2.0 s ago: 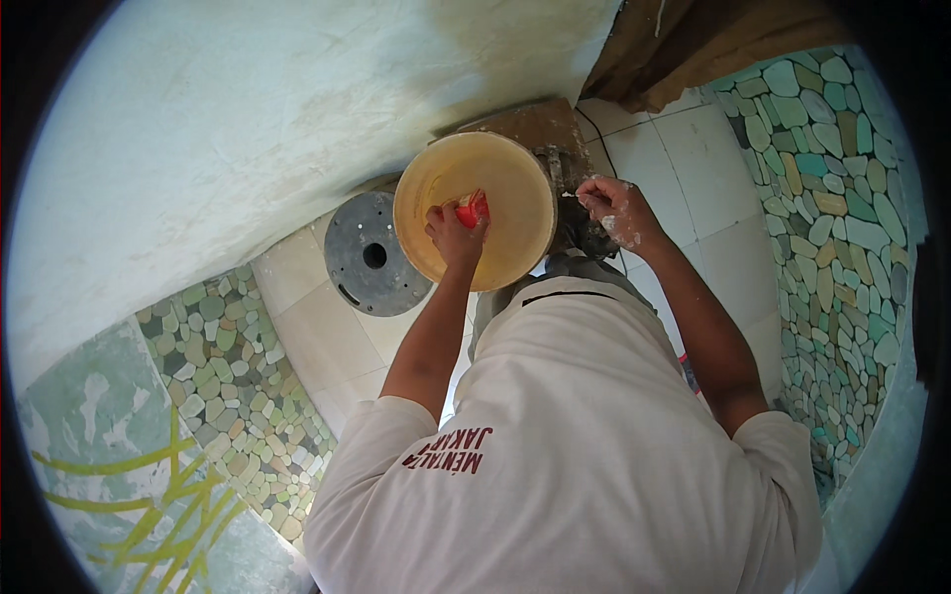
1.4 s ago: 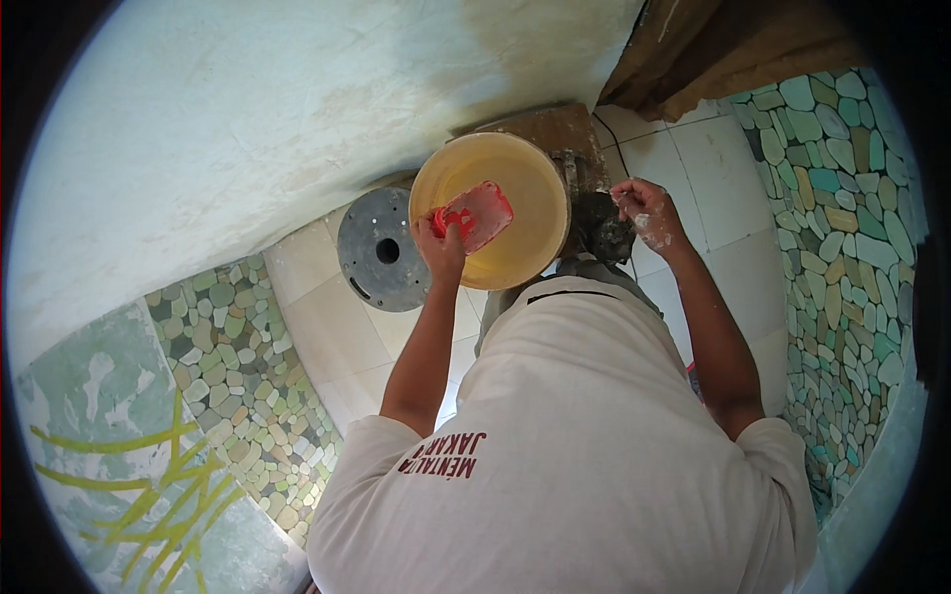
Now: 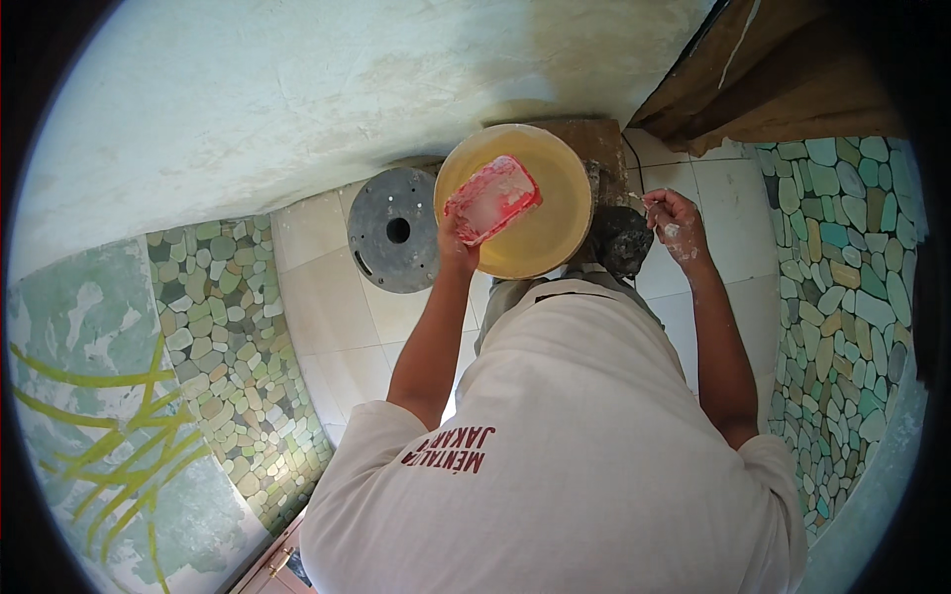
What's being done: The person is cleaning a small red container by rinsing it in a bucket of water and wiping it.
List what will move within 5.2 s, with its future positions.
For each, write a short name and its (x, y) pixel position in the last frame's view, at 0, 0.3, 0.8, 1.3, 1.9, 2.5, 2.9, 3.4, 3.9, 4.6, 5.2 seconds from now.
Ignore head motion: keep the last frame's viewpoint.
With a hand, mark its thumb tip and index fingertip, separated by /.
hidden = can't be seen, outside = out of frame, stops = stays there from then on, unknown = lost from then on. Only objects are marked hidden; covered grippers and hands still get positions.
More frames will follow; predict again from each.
small red rectangular plastic container: (493, 199) (487, 198) (490, 214) (488, 211) (493, 213) (487, 210) (492, 206) (504, 187) (498, 176) (509, 203) (507, 210)
small thin scraping tool: (637, 196) (636, 194) (634, 196) (635, 194) (639, 194) (641, 193) (641, 193) (642, 200) (655, 204) (564, 211) hidden
left hand: (452, 209)/(465, 193) (448, 207)/(460, 191) (460, 209)/(459, 198) (453, 208)/(456, 201) (454, 204)/(459, 198) (454, 201)/(459, 194) (484, 198)/(474, 179) (506, 210)/(518, 182) (506, 209)/(524, 183) (486, 183)/(485, 167) (495, 192)/(492, 174)
right hand: (649, 206)/(644, 203) (647, 203)/(643, 201) (645, 204)/(640, 202) (647, 205)/(643, 203) (649, 204)/(645, 201) (652, 204)/(647, 201) (652, 203)/(647, 202) (652, 210)/(649, 208) (662, 213)/(659, 211) (577, 217)/(578, 212) (521, 227)/(523, 227)

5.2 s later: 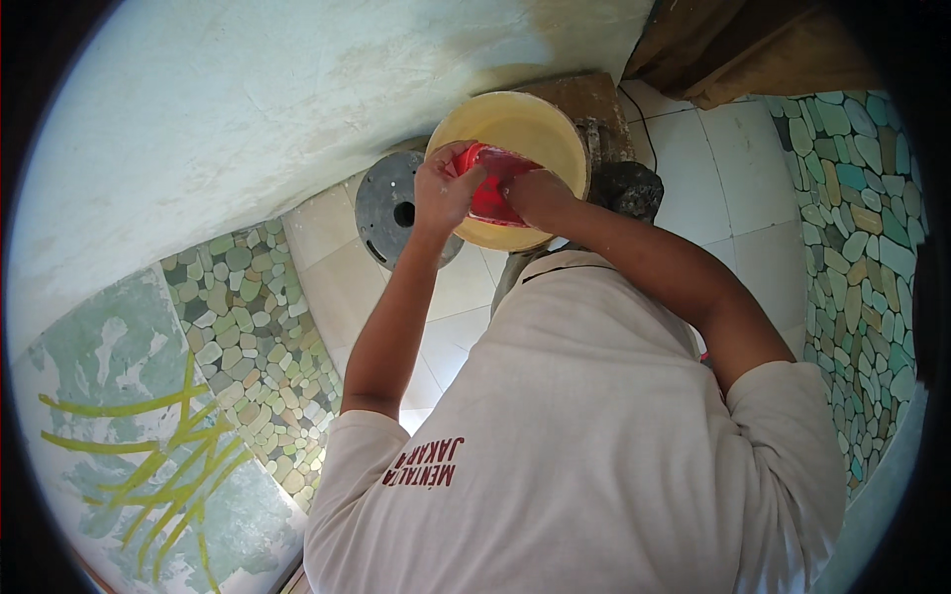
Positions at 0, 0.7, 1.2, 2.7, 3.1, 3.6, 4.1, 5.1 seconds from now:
small red rectangular plastic container: (495, 184) (493, 177) (493, 172) (510, 183) (509, 185) (494, 165) (488, 166) (503, 174)
left hand: (478, 167)/(474, 150) (472, 150)/(480, 141) (472, 143)/(481, 140) (478, 144)/(491, 140) (467, 164)/(470, 138) (477, 184)/(453, 144) (461, 164)/(435, 137) (484, 154)/(474, 149)
right hand: (516, 198)/(518, 197) (522, 181)/(522, 182) (502, 166)/(504, 167) (488, 184)/(479, 183) (493, 198)/(483, 190) (503, 208)/(498, 200) (552, 179)/(541, 158) (535, 177)/(535, 178)

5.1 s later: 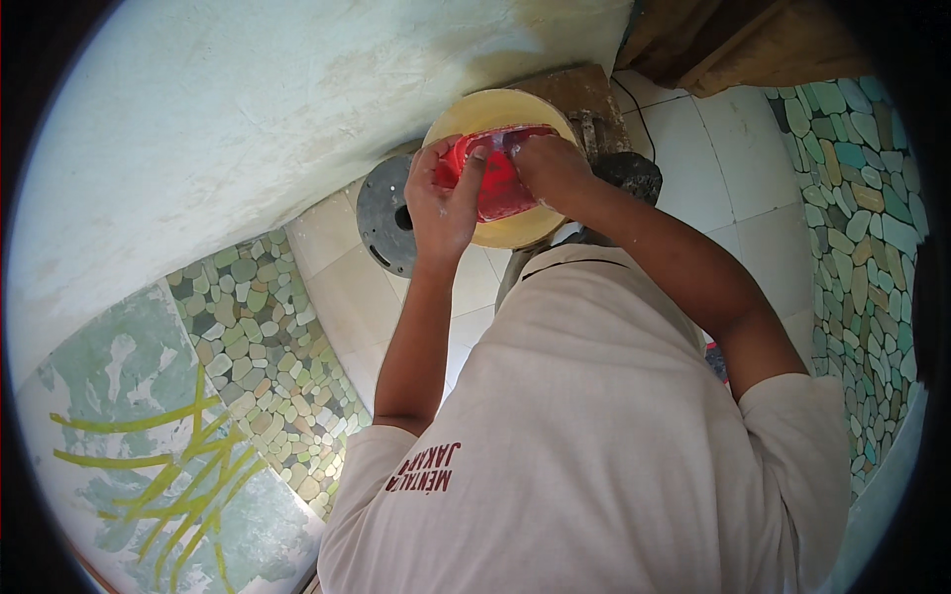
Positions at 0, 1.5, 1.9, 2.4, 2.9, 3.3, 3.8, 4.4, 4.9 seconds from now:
small red rectangular plastic container: (496, 172) (499, 174) (501, 175) (503, 180) (506, 184) (513, 175) (501, 167) (493, 158) (493, 147)
left hand: (476, 153)/(466, 149) (479, 153)/(470, 147) (483, 154)/(476, 149) (483, 161)/(479, 155) (482, 171)/(470, 153) (470, 165)/(460, 145) (463, 156)/(453, 141) (448, 146)/(448, 136) (433, 146)/(441, 134)
right hand: (530, 173)/(531, 174) (536, 172)/(534, 172) (538, 178)/(539, 178) (540, 181)/(540, 181) (536, 184)/(534, 182) (507, 193)/(502, 185) (511, 179)/(509, 174) (514, 149)/(511, 148) (497, 157)/(490, 153)

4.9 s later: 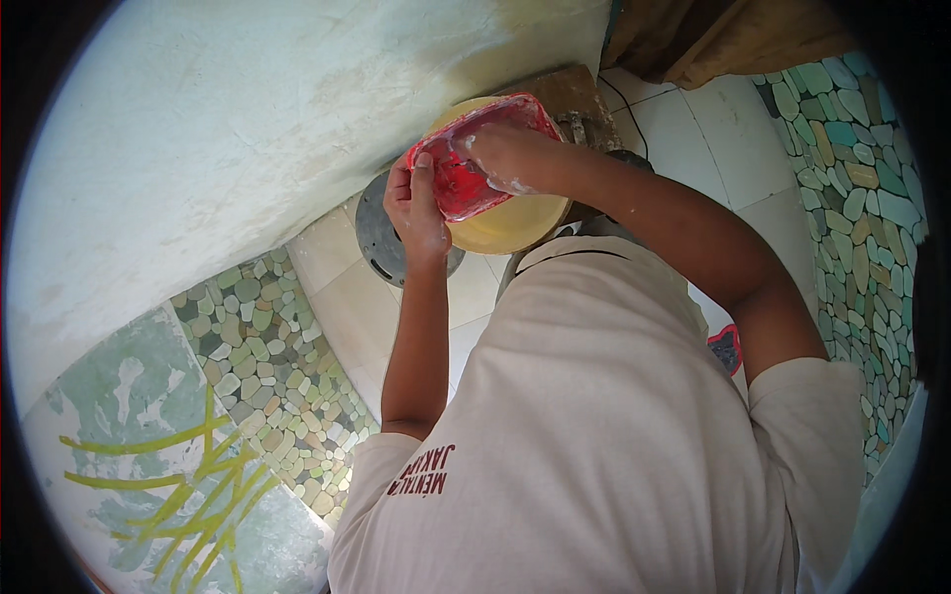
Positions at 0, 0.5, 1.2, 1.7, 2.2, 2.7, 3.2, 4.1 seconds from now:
left hand: (420, 159)/(427, 147) (421, 161)/(431, 152) (418, 162)/(426, 152) (401, 169)/(415, 153) (392, 175)/(409, 152) unknown
right hand: (483, 165)/(477, 161) (479, 168)/(479, 169) (457, 168)/(459, 167) (449, 166)/(444, 165) (449, 171)/(442, 170) (449, 173)/(438, 170) (437, 168)/(427, 166) (447, 173)/(436, 170)

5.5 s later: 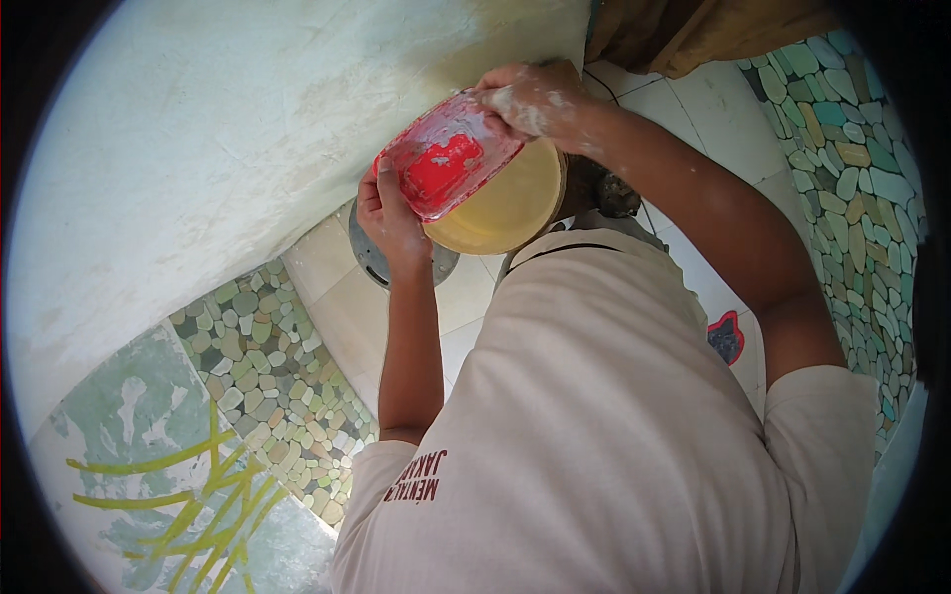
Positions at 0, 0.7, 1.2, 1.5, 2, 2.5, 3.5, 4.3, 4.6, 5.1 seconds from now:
small red rectangular plastic container: (450, 154) (472, 168) (504, 168) (514, 169) (507, 157) stops
left hand: (380, 162)/(395, 158) (444, 146)/(431, 146) (489, 152)/(472, 144) (494, 155)/(479, 146) (488, 144)/(468, 136) (482, 138)/(466, 128) (485, 142)/(469, 131) (478, 147)/(465, 139) (474, 145)/(456, 133) (477, 147)/(460, 133)
right hand: (473, 103)/(476, 115) (513, 151)/(516, 147) (543, 157)/(544, 158) (556, 169)/(555, 167) (553, 153)/(550, 152) (552, 137)/(553, 137) (555, 146)/(556, 143) (559, 151)/(566, 149) (555, 129)/(560, 128) (554, 147)/(557, 145)

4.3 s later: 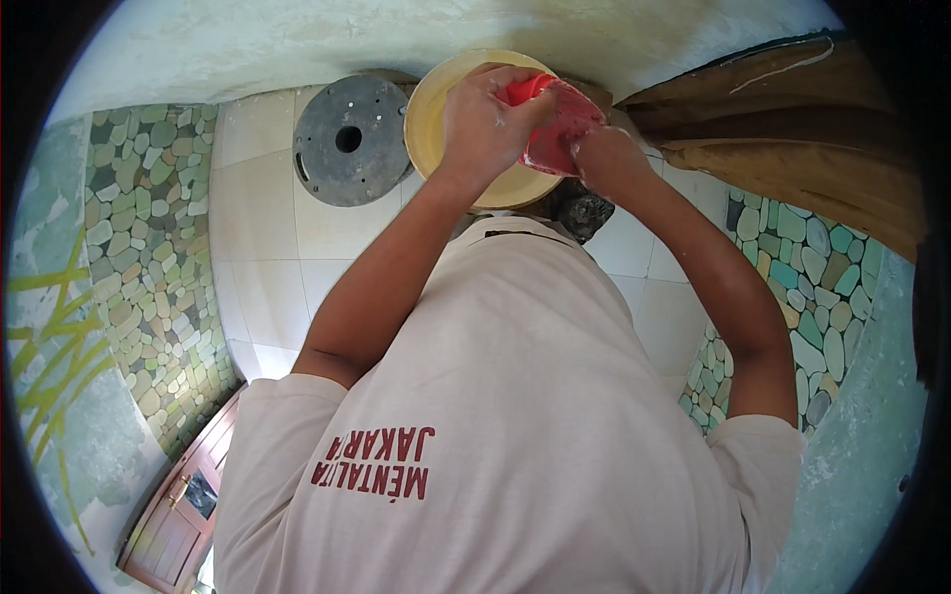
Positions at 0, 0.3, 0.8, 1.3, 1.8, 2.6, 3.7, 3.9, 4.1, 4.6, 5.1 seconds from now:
small red rectangular plastic container: (559, 126) (560, 122) (561, 125) (559, 130) (506, 123) (478, 152) (481, 131) (467, 133) (477, 131) (475, 118) (481, 140)
small thin scraping tool: hidden hidden hidden hidden (582, 132) (652, 207) (645, 183) stops
left hand: (549, 100)/(535, 86) (551, 96)/(536, 75) (552, 99)/(539, 78) (551, 105)/(541, 84) (488, 104)/(473, 96) (473, 123)/(454, 128) (437, 119)/(452, 118) (433, 117)/(436, 119) (447, 117)/(449, 117) (442, 110)/(448, 107) (462, 117)/(465, 117)
right hand: (586, 153)/(590, 155) (595, 135)/(598, 136) (585, 147)/(586, 147) (568, 144)/(562, 137) (595, 143)/(597, 139) (657, 218)/(656, 223) unknown

